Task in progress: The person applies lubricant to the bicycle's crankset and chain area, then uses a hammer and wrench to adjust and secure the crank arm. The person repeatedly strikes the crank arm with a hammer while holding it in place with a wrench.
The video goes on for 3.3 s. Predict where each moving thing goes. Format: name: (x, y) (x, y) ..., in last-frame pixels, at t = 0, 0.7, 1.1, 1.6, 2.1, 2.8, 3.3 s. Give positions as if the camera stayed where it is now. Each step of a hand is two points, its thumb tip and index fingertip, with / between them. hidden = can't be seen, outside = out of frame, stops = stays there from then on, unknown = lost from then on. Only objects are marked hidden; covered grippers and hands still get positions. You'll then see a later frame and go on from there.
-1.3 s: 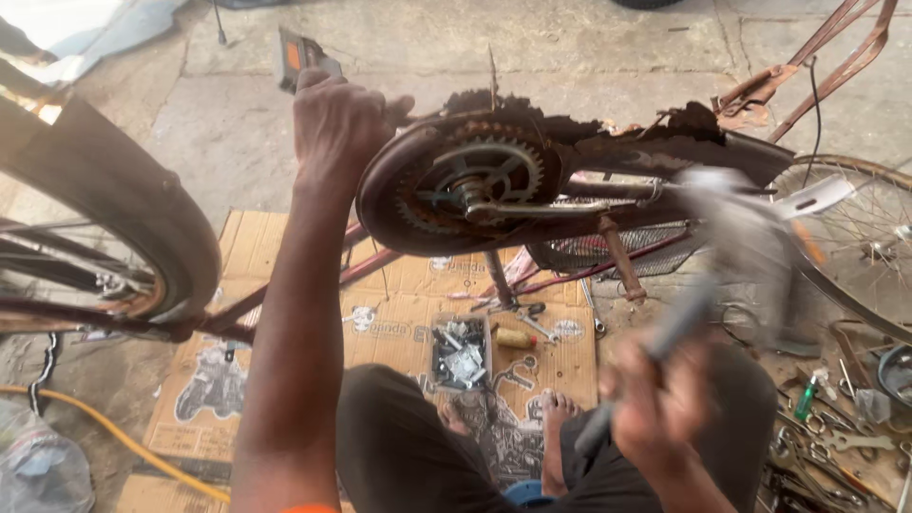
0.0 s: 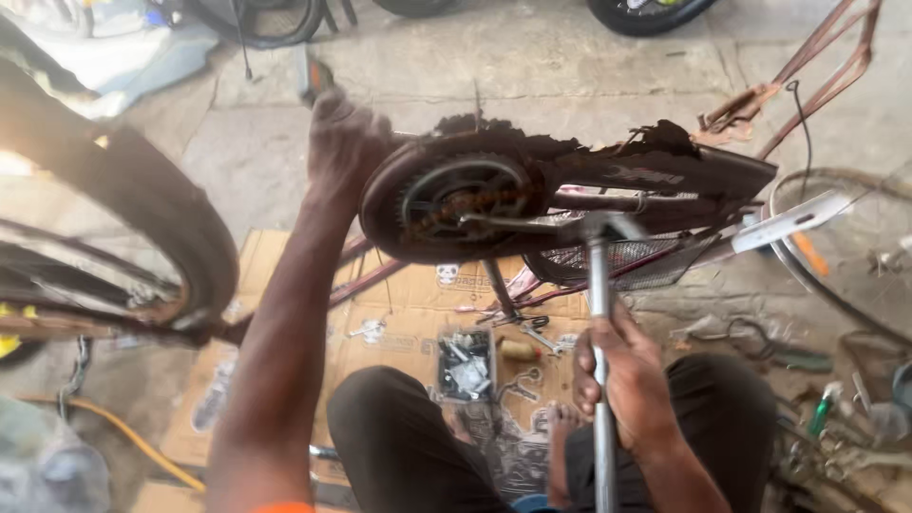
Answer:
steel claw hammer: (600, 328) (591, 344) (563, 365) (779, 427) (795, 427) (835, 380) (631, 314)
black pedal with orange reflector: (314, 76) (314, 76) (314, 76) (315, 117) (318, 121) (320, 129) (320, 153)
left hand: (403, 132)/(369, 149) (392, 139)/(374, 146) (394, 159)/(380, 157) (368, 126)/(343, 109) (359, 128)/(340, 97) (361, 141)/(346, 99) (341, 144)/(324, 129)
right hand: (602, 330)/(592, 322) (613, 342)/(596, 325) (557, 390)/(550, 352) (696, 378)/(669, 377) (859, 420)/(809, 362) (840, 426)/(767, 392) (585, 344)/(584, 340)

